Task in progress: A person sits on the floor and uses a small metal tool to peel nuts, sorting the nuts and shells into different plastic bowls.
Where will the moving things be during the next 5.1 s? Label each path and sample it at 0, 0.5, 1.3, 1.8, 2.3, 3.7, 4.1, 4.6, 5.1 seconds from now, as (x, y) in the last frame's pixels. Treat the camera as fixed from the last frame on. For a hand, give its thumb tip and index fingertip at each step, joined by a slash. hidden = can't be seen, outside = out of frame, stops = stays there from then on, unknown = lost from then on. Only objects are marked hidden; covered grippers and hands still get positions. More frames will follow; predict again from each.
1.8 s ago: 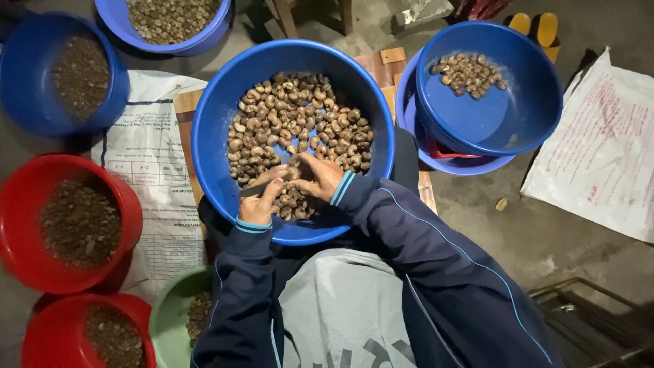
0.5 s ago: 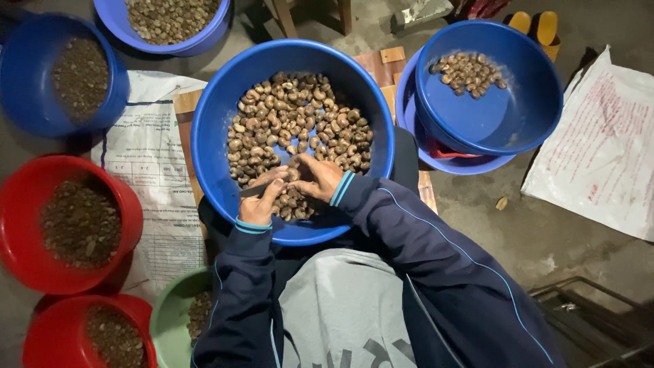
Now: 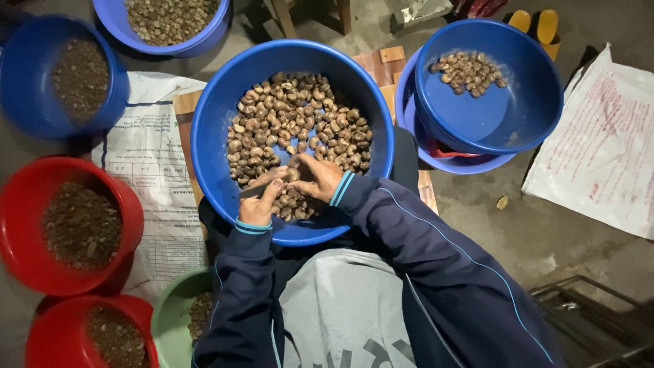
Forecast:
brown cashew nut: (292, 175) (293, 174) (293, 173) (292, 171) (293, 167) (291, 175) (293, 175) (292, 175) (297, 160)
left hand: (279, 180)/(284, 173) (279, 182)/(284, 174) (279, 180)/(286, 174) (278, 180)/(283, 173) (278, 179)/(283, 171) (274, 180)/(279, 172) (277, 180)/(284, 174) (274, 179)/(281, 172) (267, 175)/(271, 169)
right hand: (293, 186)/(297, 164) (293, 183)/(293, 162) (295, 182)/(294, 163) (299, 177)/(295, 164) (298, 171)/(292, 161) (294, 182)/(297, 167) (296, 182)/(300, 169) (293, 184)/(298, 169) (293, 164)/(301, 150)

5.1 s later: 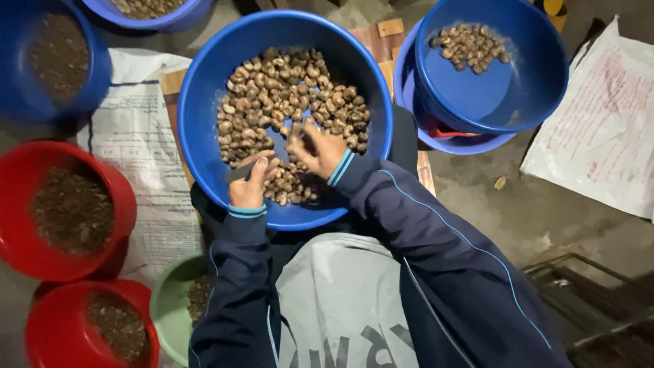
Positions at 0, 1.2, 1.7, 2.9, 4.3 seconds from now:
right hand: (290, 148)/(298, 134) (286, 138)/(283, 131) (288, 149)/(284, 145) (288, 172)/(289, 169) (287, 154)/(288, 141)

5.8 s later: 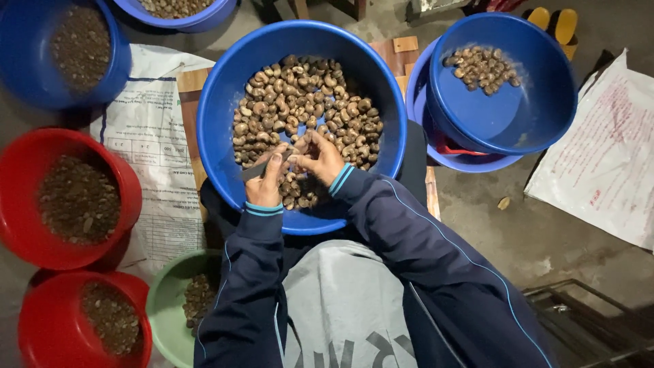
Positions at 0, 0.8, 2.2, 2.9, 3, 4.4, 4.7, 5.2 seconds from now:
right hand: (293, 156)/(297, 144) (293, 159)/(301, 150) (348, 113)/(346, 86) (301, 159)/(300, 142) (299, 160)/(298, 144) stops

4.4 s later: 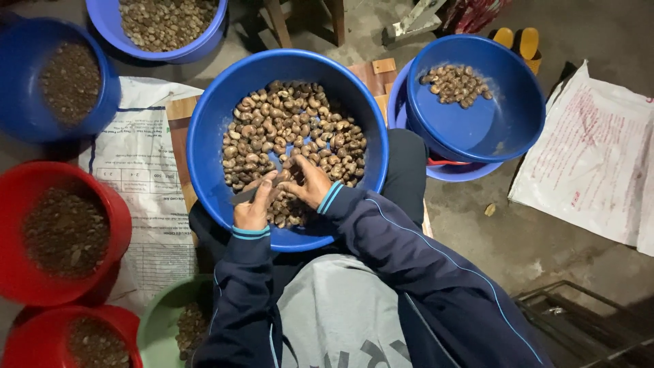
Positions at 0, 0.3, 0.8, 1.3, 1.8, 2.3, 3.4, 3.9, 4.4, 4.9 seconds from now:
brown cashew nut: (282, 177) (281, 177) (281, 177) (281, 179) (281, 178) (282, 178) (285, 174) (329, 137) hidden hidden
right hand: (278, 186)/(284, 165) (279, 184)/(284, 165) (280, 182)/(285, 165) (278, 189)/(285, 167) (279, 185)/(284, 166) (279, 186)/(289, 171) (285, 183)/(282, 165) (324, 144)/(325, 128) (459, 135)/(465, 133) (375, 114)/(370, 104)

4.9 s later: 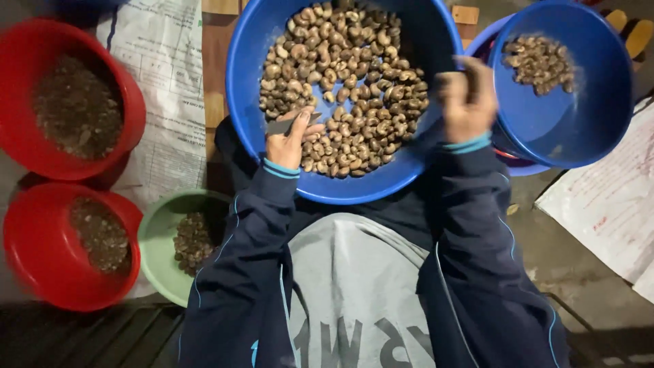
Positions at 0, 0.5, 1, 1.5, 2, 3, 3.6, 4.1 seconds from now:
small metal peeling knife: (283, 126) (288, 125) (300, 133) (295, 129) (297, 131) (288, 128) stops
left hand: (305, 116)/(311, 109) (308, 119)/(313, 110) (327, 123)/(331, 113) (320, 120)/(326, 110) (322, 122)/(328, 112) (313, 121)/(320, 113) (313, 121)/(319, 112) (319, 123)/(324, 115)
right hand: (458, 74)/(459, 60) (356, 129)/(356, 120) (340, 123)/(338, 106) (336, 127)/(337, 106) (330, 129)/(332, 110) (327, 125)/(329, 110) (329, 123)/(331, 113) (331, 122)/(327, 108)

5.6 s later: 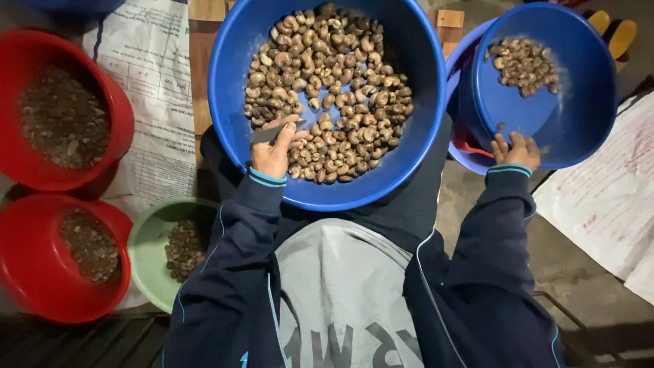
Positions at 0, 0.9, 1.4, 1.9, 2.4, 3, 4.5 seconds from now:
right hand: (517, 136)/(527, 135) (351, 125)/(355, 111) (313, 130)/(320, 121) (307, 123)/(314, 107) (309, 132)/(309, 110) (312, 133)/(316, 115) (310, 128)/(316, 110)

